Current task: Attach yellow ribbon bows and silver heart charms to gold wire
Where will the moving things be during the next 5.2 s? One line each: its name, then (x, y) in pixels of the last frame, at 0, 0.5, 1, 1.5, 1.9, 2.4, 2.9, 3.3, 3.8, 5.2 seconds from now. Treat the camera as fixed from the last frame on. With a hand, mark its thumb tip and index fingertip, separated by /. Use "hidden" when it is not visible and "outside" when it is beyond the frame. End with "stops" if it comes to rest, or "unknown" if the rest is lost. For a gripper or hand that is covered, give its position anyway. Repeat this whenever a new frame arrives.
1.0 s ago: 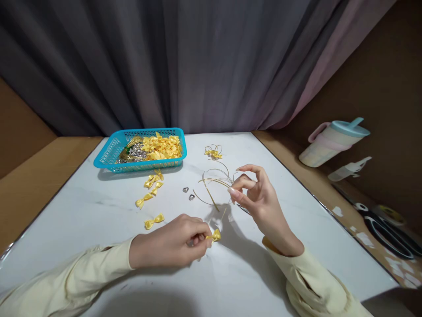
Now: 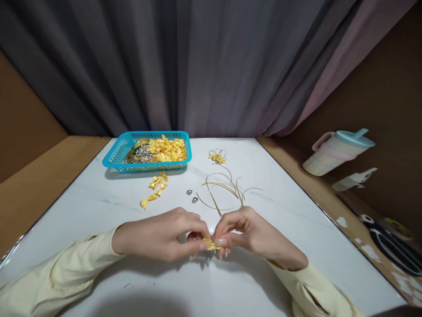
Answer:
yellow ribbon bow with gold wire: (212, 245) (213, 228) (211, 229) (210, 232) (210, 222) (213, 221) (211, 224) (210, 228) (212, 225) (202, 205)
left hand: (209, 245)/(207, 256) (213, 232)/(209, 243) (214, 232)/(206, 240) (211, 225)/(208, 242) (214, 227)/(210, 243) (211, 220)/(211, 241) (209, 224)/(206, 243) (207, 228)/(203, 246) (214, 226)/(210, 238) (203, 208)/(204, 218)
right hand: (213, 244)/(216, 247) (217, 235)/(214, 228) (216, 234)/(210, 234) (215, 231)/(211, 233) (216, 224)/(212, 226) (215, 223)/(214, 225) (229, 215)/(223, 215) (232, 214)/(219, 212) (229, 209)/(214, 214) (210, 213)/(208, 220)

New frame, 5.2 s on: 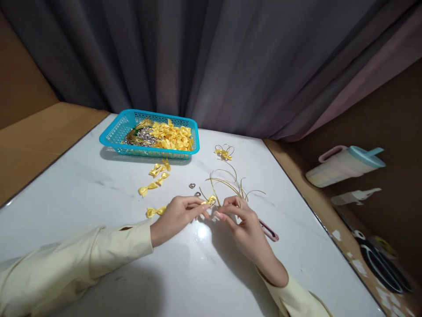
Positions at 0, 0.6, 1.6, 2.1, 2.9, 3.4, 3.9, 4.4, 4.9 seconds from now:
yellow ribbon bow with gold wire: (209, 202) (214, 206) (210, 204) (212, 209) (212, 214) (210, 209) (206, 214) (207, 218) (209, 223)
left hand: (211, 206)/(210, 216) (211, 212)/(212, 220) (210, 209)/(208, 217) (209, 214)/(207, 221) (211, 218)/(207, 227) (209, 214)/(205, 223) (205, 216)/(203, 226) (205, 222)/(200, 228) (209, 226)/(200, 232)
right hand: (217, 212)/(214, 218) (213, 218)/(212, 228) (219, 213)/(221, 212) (222, 215)/(217, 219) (221, 216)/(219, 224) (216, 215)/(220, 217) (218, 216)/(208, 210) (216, 215)/(215, 219) (214, 215)/(219, 225)

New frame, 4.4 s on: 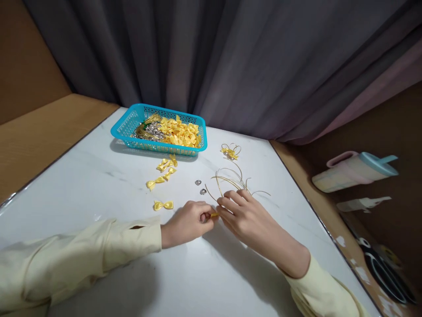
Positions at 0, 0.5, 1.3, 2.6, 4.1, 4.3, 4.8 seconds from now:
yellow ribbon bow with gold wire: (214, 215) (216, 220) (219, 224) stops
left hand: (211, 218)/(206, 224) (215, 223)/(206, 228) (217, 229)/(209, 233) (219, 225)/(213, 234) (216, 225)/(214, 234) stops
right hand: (223, 212)/(221, 216) (221, 212)/(225, 223) (233, 215)/(233, 226) (229, 226)/(228, 220) (225, 231)/(227, 236) (224, 233)/(228, 235) (224, 229)/(221, 230)

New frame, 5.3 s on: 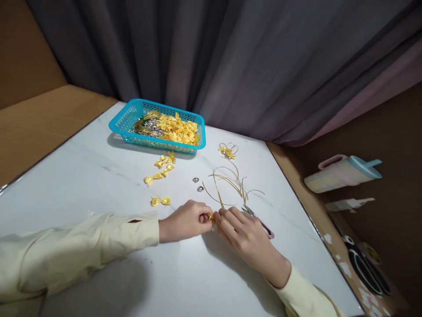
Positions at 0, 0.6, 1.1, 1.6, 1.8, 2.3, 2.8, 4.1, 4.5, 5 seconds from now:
yellow ribbon bow with gold wire: (212, 217) (214, 214) (215, 214) (215, 220) (215, 222) (216, 221) (217, 222) (217, 227) stops
left hand: (208, 221)/(206, 227) (213, 218)/(211, 225) (214, 218)/(210, 225) (211, 223)/(210, 230) (213, 225)/(211, 232) (215, 225)/(211, 232) (211, 226)/(211, 232) (216, 228)/(208, 234) (215, 229)/(209, 235) (211, 229)/(206, 234)
right hand: (223, 221)/(216, 221) (224, 218)/(218, 220) (223, 215)/(220, 219) (222, 220)/(220, 225) (222, 219)/(221, 224) (229, 222)/(223, 228) (231, 227)/(225, 235) (230, 223)/(220, 228) (231, 225)/(223, 231) (230, 226)/(223, 233)

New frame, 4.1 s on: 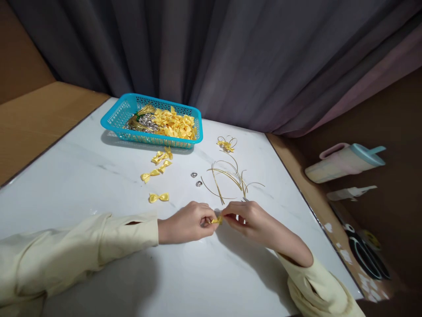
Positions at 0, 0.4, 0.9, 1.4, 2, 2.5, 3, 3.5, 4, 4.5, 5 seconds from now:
yellow ribbon bow with gold wire: (216, 221) (218, 220) (217, 220) (218, 222) (218, 227) (220, 228) (221, 227) (219, 217) (219, 212) stops
left hand: (216, 223)/(207, 229) (215, 223)/(209, 229) (211, 223)/(205, 228) (212, 225)/(208, 231) (217, 231)/(212, 237) (219, 232)/(214, 238) (219, 230)/(215, 237) (217, 221)/(214, 228) (218, 215)/(215, 225) (217, 214)/(214, 224) (214, 215)/(211, 223)
right hand: (229, 217)/(219, 222) (231, 219)/(222, 225) (230, 220)/(223, 226) (231, 220)/(222, 225) (228, 225)/(224, 229) (227, 224)/(224, 227) (230, 222)/(224, 225) (227, 220)/(225, 220) (234, 219)/(229, 220) (228, 211)/(226, 216) (227, 213)/(221, 214)

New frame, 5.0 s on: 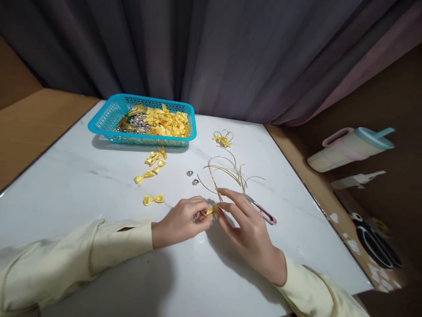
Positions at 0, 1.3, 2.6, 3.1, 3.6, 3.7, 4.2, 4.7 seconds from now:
right hand: (222, 211)/(216, 213) (220, 207)/(215, 209) (215, 202)/(218, 208) (216, 202)/(221, 209) (218, 202)/(219, 207) (219, 208)/(221, 210) (223, 208)/(221, 216) (221, 209)/(212, 203)

